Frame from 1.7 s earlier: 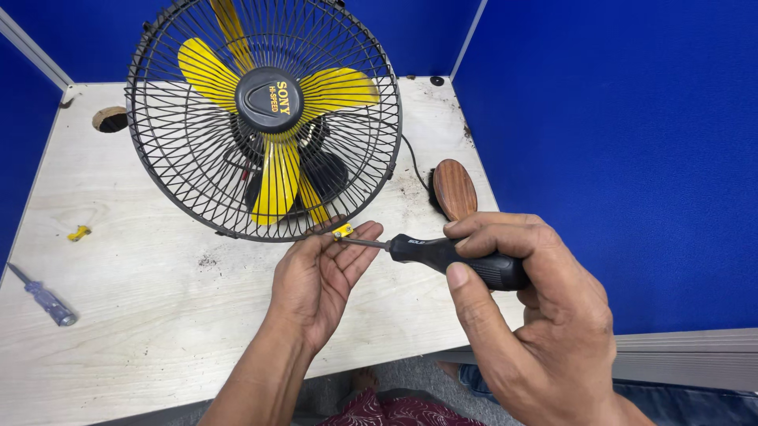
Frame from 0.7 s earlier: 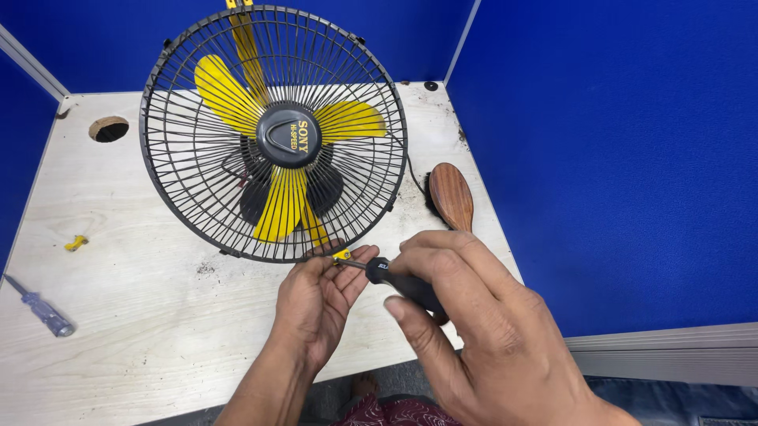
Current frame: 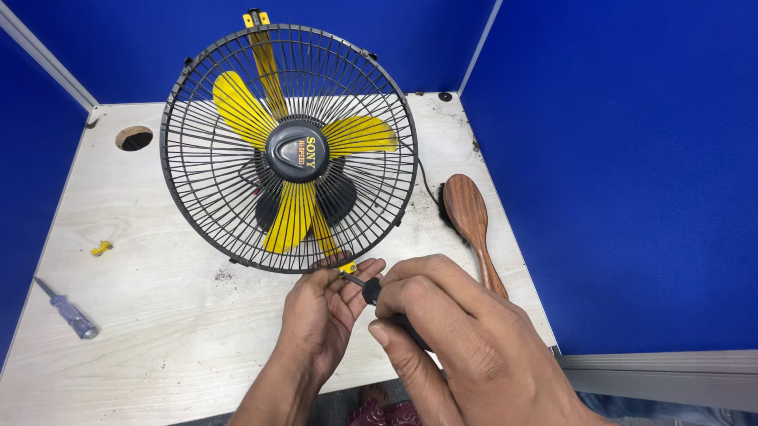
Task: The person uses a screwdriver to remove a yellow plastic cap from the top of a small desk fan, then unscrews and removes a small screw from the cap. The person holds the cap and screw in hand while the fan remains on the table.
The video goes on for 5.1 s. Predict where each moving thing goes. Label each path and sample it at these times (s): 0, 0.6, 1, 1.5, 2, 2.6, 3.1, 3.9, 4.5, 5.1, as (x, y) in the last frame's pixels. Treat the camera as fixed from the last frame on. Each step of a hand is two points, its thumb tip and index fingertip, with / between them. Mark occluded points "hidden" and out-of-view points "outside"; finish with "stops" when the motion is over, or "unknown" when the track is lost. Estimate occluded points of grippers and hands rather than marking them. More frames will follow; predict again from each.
black-handled screwdriver: (379, 296) (365, 284) (375, 288) (379, 285) (373, 305) (383, 256) (360, 273) (367, 278) (370, 262) (357, 269)
black desk fan with yellow blades: (296, 154) (275, 151) (276, 150) (269, 149) (271, 149) (268, 128) stops
left hand: (330, 272)/(356, 263) (319, 268)/(352, 260) (318, 269)/(349, 259) (313, 262)/(343, 257) (314, 267)/(339, 257) (313, 246)/(340, 239) (314, 249)/(338, 240) (311, 250)/(332, 246) stops
right hand: (382, 336)/(392, 315) (374, 326)/(376, 300) (376, 319)/(383, 276) (392, 316)/(409, 271) (376, 336)/(365, 289) (365, 276)/(392, 226) (380, 302)/(375, 249) (385, 298)/(391, 226) (394, 254)/(420, 202) (367, 266)/(385, 214)

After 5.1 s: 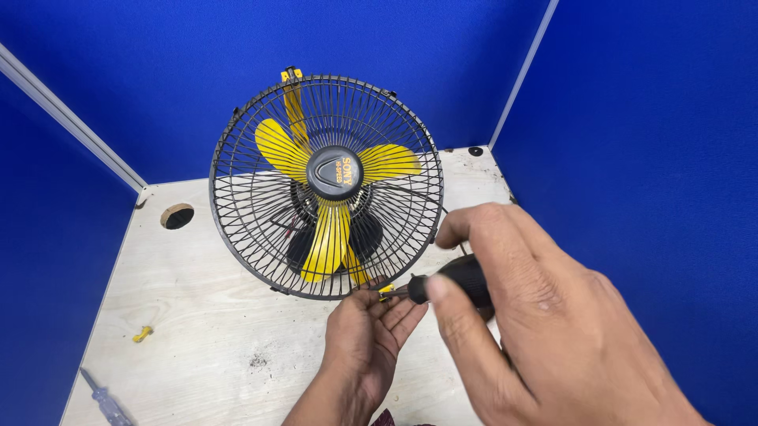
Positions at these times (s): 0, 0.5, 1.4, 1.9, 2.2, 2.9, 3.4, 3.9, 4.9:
black-handled screwdriver: (431, 285) (444, 288) (435, 277) (436, 280) (440, 284) (449, 294) (461, 291) (448, 283) (511, 311)
right hand: (440, 282)/(452, 235) (455, 284)/(468, 241) (451, 300)/(455, 240) (434, 282)/(450, 237) (427, 302)/(459, 238) (462, 308)/(471, 260) (459, 292)/(489, 252) (447, 305)/(466, 264) (564, 281)/(560, 281)

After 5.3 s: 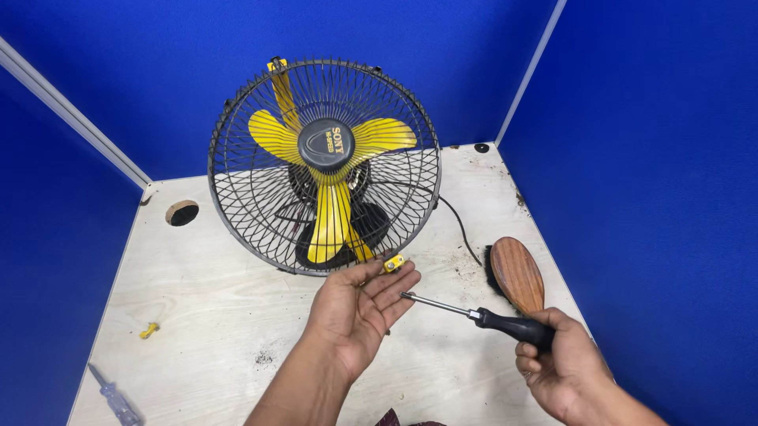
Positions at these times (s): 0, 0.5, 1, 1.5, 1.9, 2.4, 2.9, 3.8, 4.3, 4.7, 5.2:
black-handled screwdriver: (486, 318) (470, 336) (438, 336) (429, 306) (410, 314) (410, 314) (410, 314) hidden hidden hidden hidden
black desk fan with yellow blades: (326, 166) (335, 162) (332, 158) (329, 157) (329, 158) (328, 158) (333, 157) (337, 159) (339, 156) (331, 156) (339, 157)
left hand: (375, 263)/(392, 261) (369, 268)/(393, 265) (377, 285)/(397, 265) (379, 296)/(388, 256) (385, 301)/(400, 258) (390, 294)/(405, 256) (394, 294)/(412, 258) (396, 298)/(416, 264) (404, 277)/(414, 264) (395, 296)/(411, 259) (396, 303)/(412, 253)
right hand: (541, 320)/(530, 319) (529, 336)/(517, 337) (472, 313)/(480, 324) (453, 309)/(457, 288) (430, 262)/(435, 259) (389, 261)/(393, 248) (394, 261)/(400, 257) (403, 261)/(410, 261) (392, 264)/(395, 252) (390, 269)/(401, 248) (416, 265)/(411, 255)

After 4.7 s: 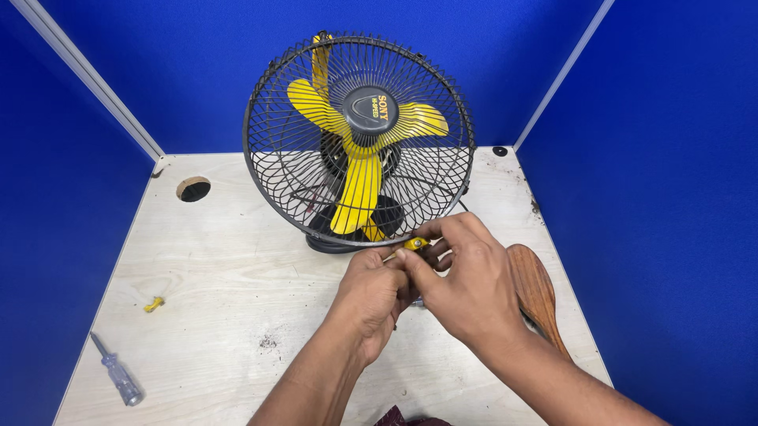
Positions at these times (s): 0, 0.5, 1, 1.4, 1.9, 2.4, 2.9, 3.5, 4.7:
black desk fan with yellow blades: (362, 141) (370, 143) (370, 144) (371, 146) (369, 147) (379, 145) (372, 145) (375, 144) (368, 153)
left hand: (412, 285)/(431, 251) (413, 293)/(431, 245) (418, 278)/(432, 252) (413, 288)/(432, 256) (416, 282)/(431, 256) (420, 280)/(433, 264) (415, 277)/(428, 263) (416, 280)/(430, 257) (381, 251)/(393, 267)
right hand: (411, 257)/(424, 238) (437, 256)/(433, 246) (421, 263)/(418, 244) (421, 256)/(425, 250) (419, 264)/(415, 250) (425, 261)/(432, 253) (416, 254)/(422, 249) (417, 256)/(412, 242) (434, 348)/(432, 342)

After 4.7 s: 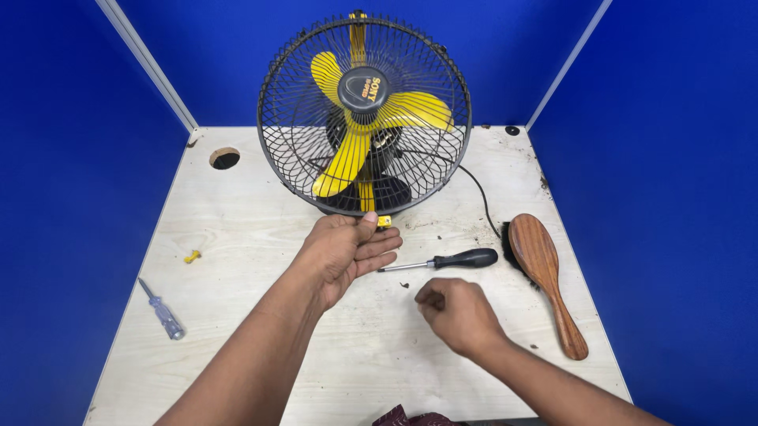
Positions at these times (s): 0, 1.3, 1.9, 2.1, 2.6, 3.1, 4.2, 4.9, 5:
black-handled screwdriver: (441, 262) (472, 242) (502, 245) (491, 242) (466, 244) (460, 244) (440, 194) (437, 188) (436, 188)
black desk fan with yellow blades: (364, 117) (353, 99) (360, 107) (355, 109) (363, 112) stops
left hand: (373, 212)/(387, 228) (372, 189)/(387, 203) (384, 196)/(397, 213) (381, 197)/(395, 215) (385, 202)/(396, 217) (384, 203)/(393, 218) (390, 215)/(400, 222) stops
right hand: (424, 307)/(423, 302) (478, 276)/(499, 266) (522, 277)/(549, 248) (515, 268)/(540, 242) (487, 267)/(507, 238) (478, 269)/(499, 239) (460, 192)/(479, 170) stops

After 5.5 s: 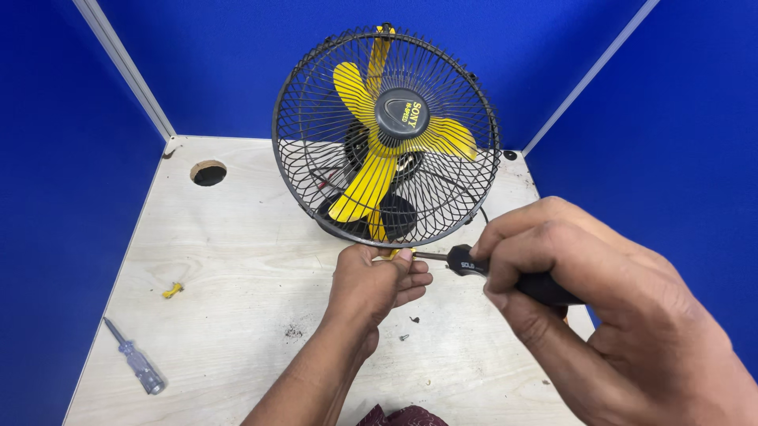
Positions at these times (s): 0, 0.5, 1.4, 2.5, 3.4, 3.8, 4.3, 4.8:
black-handled screwdriver: (476, 262) (492, 244) (497, 234) (467, 254) (508, 241) (489, 254) (492, 245) (490, 244)
right hand: (491, 295)/(501, 281) (521, 225)/(525, 218) (544, 200)/(560, 191) (506, 285)/(475, 271) (563, 217)/(588, 192) (505, 270)/(514, 222) (522, 246)/(533, 198) (511, 255)/(530, 210)

